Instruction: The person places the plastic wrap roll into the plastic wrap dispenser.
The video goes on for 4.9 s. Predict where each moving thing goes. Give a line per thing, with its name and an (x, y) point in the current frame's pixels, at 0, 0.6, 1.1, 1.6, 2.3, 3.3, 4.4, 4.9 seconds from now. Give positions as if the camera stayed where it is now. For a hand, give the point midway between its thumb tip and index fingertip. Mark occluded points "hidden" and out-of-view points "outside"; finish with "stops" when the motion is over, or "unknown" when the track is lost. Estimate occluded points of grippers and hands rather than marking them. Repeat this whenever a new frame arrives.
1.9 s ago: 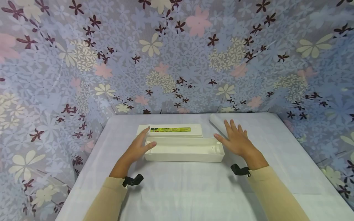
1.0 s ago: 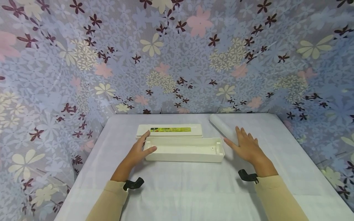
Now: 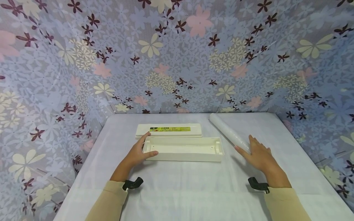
plastic wrap roll: (233, 136) (233, 136) (234, 138) (232, 147) (233, 146) (233, 136) (226, 135) (221, 135)
left hand: (158, 141) (158, 141) (159, 143) (156, 147) (156, 147) (158, 145) (156, 148) (156, 148)
right hand: (247, 141) (250, 149) (253, 152) (252, 160) (253, 156) (254, 143) (249, 141) (244, 140)

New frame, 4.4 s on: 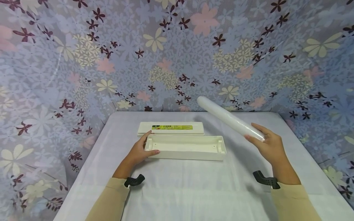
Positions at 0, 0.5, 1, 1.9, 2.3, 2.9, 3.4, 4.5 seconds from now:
plastic wrap roll: (231, 119) (226, 119) (221, 118) (215, 120) (212, 121) (208, 123) (205, 126) (201, 132)
right hand: (253, 128) (248, 127) (243, 127) (238, 126) (236, 127) (233, 129) (230, 131) (228, 133)

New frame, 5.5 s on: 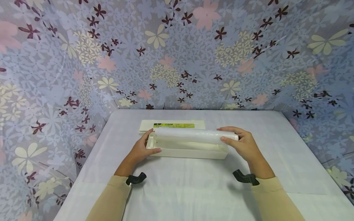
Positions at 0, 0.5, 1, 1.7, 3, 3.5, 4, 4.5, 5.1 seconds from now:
plastic wrap roll: (196, 135) (192, 139) (189, 141) (188, 141) stops
right hand: (224, 133) (218, 135) (216, 136) (214, 135) (214, 140) (213, 142) stops

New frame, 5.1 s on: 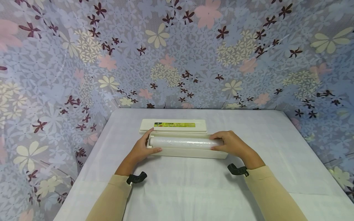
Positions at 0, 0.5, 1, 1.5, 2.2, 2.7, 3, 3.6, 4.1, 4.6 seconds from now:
right hand: (214, 143) (216, 142) (218, 142) (223, 140) (229, 138) (224, 140) stops

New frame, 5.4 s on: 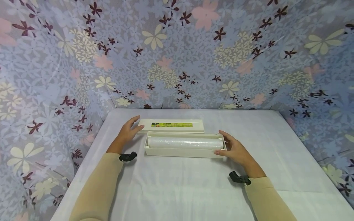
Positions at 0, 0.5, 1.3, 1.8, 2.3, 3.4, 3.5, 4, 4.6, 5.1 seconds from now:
left hand: (146, 120) (150, 122) (153, 125) (152, 125) stops

